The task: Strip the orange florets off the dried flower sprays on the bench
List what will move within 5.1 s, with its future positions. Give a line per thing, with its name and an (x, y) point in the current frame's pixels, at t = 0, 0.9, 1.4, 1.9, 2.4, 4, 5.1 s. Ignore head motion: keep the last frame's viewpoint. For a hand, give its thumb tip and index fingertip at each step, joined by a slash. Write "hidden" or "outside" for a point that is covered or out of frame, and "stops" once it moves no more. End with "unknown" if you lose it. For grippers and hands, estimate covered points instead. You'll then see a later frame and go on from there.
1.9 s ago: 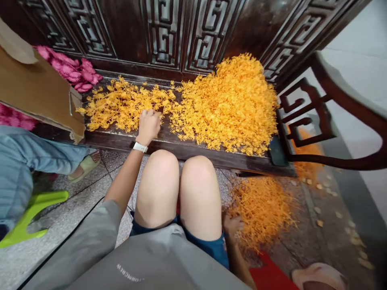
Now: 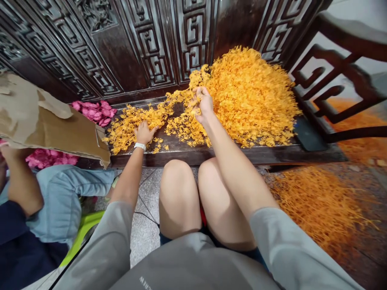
orange flower spray: (198, 84) (212, 62) (191, 91) (200, 98) (209, 97) (229, 94) (260, 77)
left hand: (157, 126)/(148, 121) (212, 75)/(207, 82) (183, 94)/(181, 89) (188, 115)/(195, 100) (184, 100)/(185, 93) (218, 125)/(210, 117) (175, 105)/(174, 102)
right hand: (200, 78)/(195, 92) (211, 84)/(213, 92) (189, 100)/(193, 102) (208, 83)/(202, 94) (216, 82)/(212, 93) (232, 72)/(221, 81) (285, 65)/(265, 77)

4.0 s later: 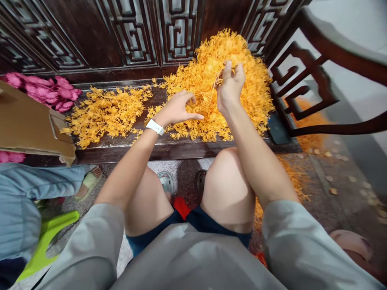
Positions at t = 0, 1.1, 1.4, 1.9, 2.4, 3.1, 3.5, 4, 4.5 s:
orange flower spray: (216, 82) (248, 65) (210, 76) (189, 80) (193, 84) (189, 88) (189, 94) (189, 93) (180, 87)
left hand: (203, 116)/(195, 106) (156, 89)/(155, 85) (176, 96)/(171, 83) (189, 87)/(188, 87) (196, 94)/(193, 92) (197, 94)/(192, 93) (193, 74)/(196, 92) (187, 70)/(187, 98) (185, 73)/(184, 88)
right hand: (222, 55)/(209, 65) (274, 55)/(252, 66) (216, 66)/(208, 72) (200, 70)/(191, 86) (201, 70)/(197, 84) (193, 74)/(197, 90) (189, 74)/(191, 92) (187, 65)/(191, 90) unknown

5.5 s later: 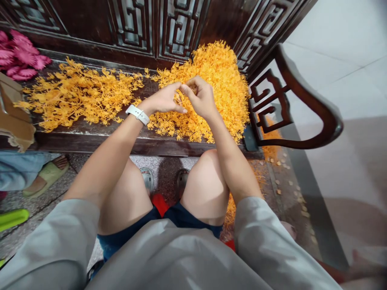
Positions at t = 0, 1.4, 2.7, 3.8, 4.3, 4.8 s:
orange flower spray: (180, 92) (178, 96) (179, 82) (187, 90) (176, 78) (182, 82)
left hand: (185, 112)/(184, 93) (178, 109)/(190, 86) (193, 86)/(192, 91) (187, 78)/(185, 93) (184, 71)/(182, 89) (190, 81)/(182, 96)
right hand: (185, 84)/(185, 89) (173, 97)/(182, 102) (194, 74)/(186, 84) (195, 67)/(191, 86) (190, 76)/(184, 90) unknown

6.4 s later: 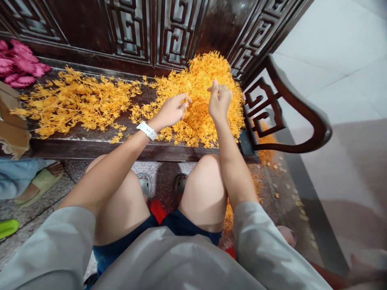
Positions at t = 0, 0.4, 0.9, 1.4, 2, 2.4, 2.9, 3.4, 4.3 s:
orange flower spray: (187, 97) (189, 99) (177, 88) (177, 82) (173, 75) (171, 76) (168, 69) (203, 58) (234, 53)
left hand: (188, 107)/(192, 105) (187, 115)/(187, 116) (179, 79)/(175, 93) (180, 99)/(175, 88) (175, 78)/(171, 83) (174, 87)/(171, 86) unknown
right hand: (215, 80)/(204, 90) (189, 84)/(192, 100) (185, 90)/(186, 104) (187, 84)/(179, 93) (177, 93)/(176, 93) (175, 94)/(176, 99) (157, 120)/(159, 121) (219, 83)/(216, 95) unknown

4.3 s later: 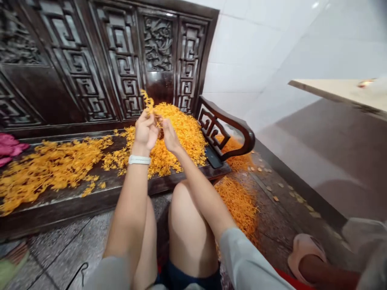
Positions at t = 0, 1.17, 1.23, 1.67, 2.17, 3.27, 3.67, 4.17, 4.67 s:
orange flower spray: (150, 108) (153, 121) (153, 122) (149, 125) (143, 120) (146, 125) (153, 129) (151, 133) (161, 134)
left hand: (156, 110)/(152, 114) (158, 121)/(155, 125) (156, 120)/(154, 124) (150, 118)/(148, 123) (148, 123)/(143, 122) (148, 127)/(150, 129) (151, 135)/(152, 138) (152, 136)/(150, 139) (163, 140)/(162, 136)

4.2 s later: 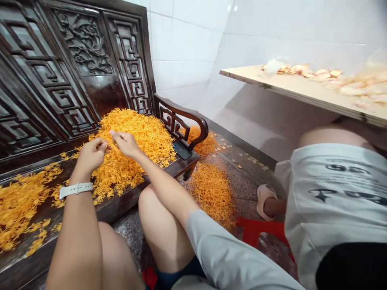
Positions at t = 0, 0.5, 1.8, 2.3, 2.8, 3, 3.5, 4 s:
orange flower spray: (108, 143) (120, 141) (90, 134) (93, 142) (35, 157) (51, 145) (65, 125) (81, 135)
left hand: (109, 146)/(108, 149) (123, 146)/(121, 143) (83, 138)/(85, 140) (95, 141)/(94, 144) (59, 130)/(65, 135) (41, 120)/(55, 126) (44, 121)/(59, 127) (85, 145)/(82, 151)
right hand: (108, 130)/(116, 143) (117, 126)/(121, 138) (129, 109)/(122, 123) (89, 136)/(104, 145) (98, 125)/(105, 123) (82, 148)/(86, 137) (69, 125)/(83, 135) (86, 125)/(100, 132)

